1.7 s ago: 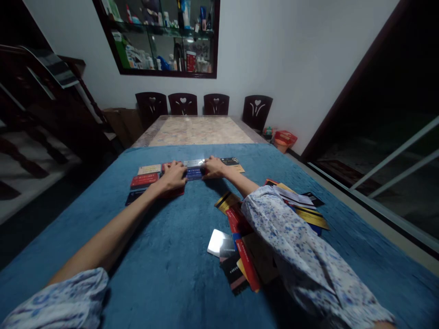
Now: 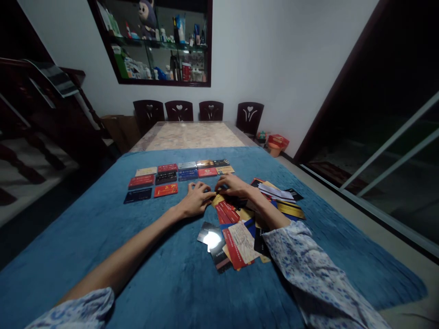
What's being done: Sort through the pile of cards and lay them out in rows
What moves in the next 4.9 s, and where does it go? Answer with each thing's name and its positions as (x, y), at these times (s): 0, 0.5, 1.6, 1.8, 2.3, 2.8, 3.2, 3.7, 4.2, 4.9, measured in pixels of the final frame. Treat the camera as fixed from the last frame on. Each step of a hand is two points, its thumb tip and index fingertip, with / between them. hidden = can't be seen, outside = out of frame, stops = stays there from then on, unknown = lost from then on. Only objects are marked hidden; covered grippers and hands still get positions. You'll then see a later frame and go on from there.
gold card with black stripe: (216, 198) (217, 198) (213, 195) (214, 193) (212, 187) (212, 185) (211, 183) (216, 181) (211, 190) (207, 186)
left hand: (210, 201)/(217, 197) (210, 200)/(215, 198) (207, 201)/(209, 197) (207, 198)/(209, 196) (200, 188)/(206, 187) (199, 188)/(205, 186) (202, 190)/(205, 189) (203, 189)/(206, 187) (203, 189)/(206, 187) (198, 187)/(200, 186)
right hand: (219, 193)/(214, 192) (219, 192)/(215, 190) (219, 199)/(214, 190) (219, 199)/(214, 190) (221, 188)/(218, 189) (221, 186)/(219, 187) (217, 179)/(218, 179) (216, 174)/(213, 174) (208, 184)/(208, 184) (216, 183)/(211, 181)

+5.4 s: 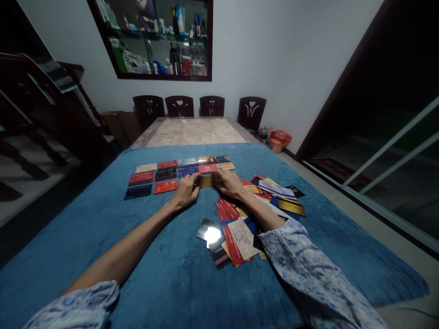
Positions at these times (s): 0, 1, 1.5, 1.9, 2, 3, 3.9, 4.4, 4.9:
gold card with black stripe: (207, 181) (207, 182) (207, 182) (208, 181) (208, 181) (206, 160) stops
left hand: (196, 188)/(202, 178) (200, 190)/(201, 177) (202, 190)/(202, 179) (202, 190)/(203, 180) (202, 189)/(203, 180) (200, 167)/(201, 162) stops
right hand: (217, 184)/(211, 174) (216, 188)/(211, 175) (216, 189)/(212, 177) (217, 189)/(214, 178) (218, 188)/(213, 177) (215, 166)/(213, 161) (213, 163)/(211, 160) stops

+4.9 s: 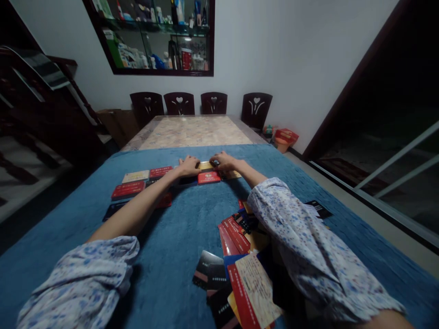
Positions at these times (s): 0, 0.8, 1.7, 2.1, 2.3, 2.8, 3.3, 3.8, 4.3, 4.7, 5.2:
tan-gold printed card: (256, 207) (256, 207) (256, 207) (256, 207) (260, 205) (252, 200) stops
left hand: (200, 171)/(201, 168) (204, 168)/(208, 164) (239, 197)/(244, 195) (250, 207)/(255, 209) (251, 207)/(254, 209) (242, 203)/(241, 202) (243, 201)/(243, 202) (243, 206)/(242, 205) (243, 200)/(245, 202) stops
right hand: (214, 170)/(209, 164) (222, 168)/(218, 164) (253, 190)/(248, 192) (261, 198)/(258, 200) (263, 200)/(260, 204) (258, 205)/(255, 200) (258, 203)/(253, 199) (257, 203)/(252, 199) (255, 199)/(251, 197) stops

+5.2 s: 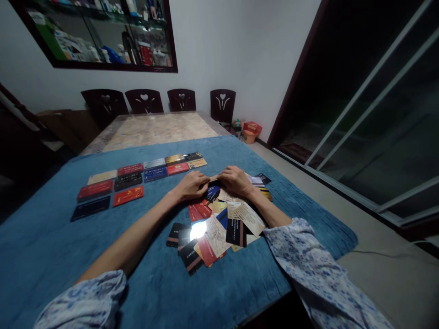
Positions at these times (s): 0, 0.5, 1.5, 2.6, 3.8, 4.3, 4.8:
left hand: (207, 184)/(209, 186) (205, 183)/(205, 186) (204, 181)/(206, 185) (196, 179)/(199, 179) (198, 184)/(205, 175) (201, 187)/(206, 175) (203, 188)/(206, 175)
right hand: (220, 179)/(218, 182) (218, 178)/(216, 181) (219, 179)/(217, 181) (222, 179)/(216, 176) (221, 178)/(212, 173) stops

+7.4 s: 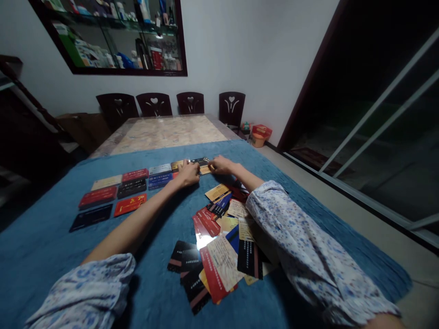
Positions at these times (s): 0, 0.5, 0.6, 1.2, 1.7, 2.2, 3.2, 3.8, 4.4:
pale lavender card: (267, 191) (267, 191) (267, 191) (267, 191) (267, 191) (253, 189) (248, 181) stops
left hand: (197, 176)/(200, 173) (198, 175)/(200, 173) (198, 176)/(201, 174) (220, 184)/(222, 181) (235, 190)/(242, 185) (237, 193)/(248, 190) (233, 185)/(243, 186) (232, 182)/(240, 175) (233, 184)/(240, 174)
right hand: (212, 172)/(210, 170) (213, 171)/(210, 167) (216, 171)/(212, 167) (238, 177)/(233, 175) (252, 188)/(249, 183) (254, 195)/(252, 188) (256, 183)/(248, 181) (257, 185)/(249, 175) (256, 184)/(249, 171)

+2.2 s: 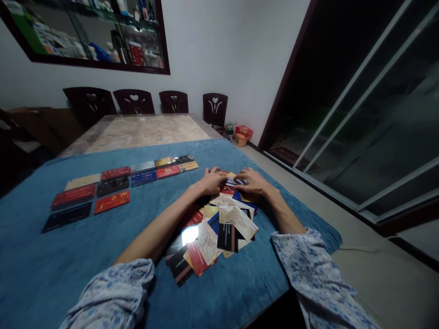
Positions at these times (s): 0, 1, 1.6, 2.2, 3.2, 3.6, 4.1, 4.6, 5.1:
pale lavender card: (233, 182) (227, 175) (225, 175) (225, 174) (226, 177) (225, 178) (220, 180) (209, 184) (195, 184)
left hand: (219, 187)/(229, 184) (215, 180)/(224, 180) (214, 177)/(221, 171) (215, 179)/(221, 170) (217, 184)/(221, 175) (214, 185)/(219, 178) (211, 187)/(212, 181) (200, 192)/(201, 185) (186, 193)/(187, 185)
right hand: (234, 188)/(233, 182) (235, 177)/(229, 176) (236, 179)/(229, 171) (236, 178)/(229, 167) (231, 184)/(229, 173) (230, 184)/(228, 174) (225, 187)/(222, 175) (215, 191)/(213, 180) (202, 191)/(199, 180)

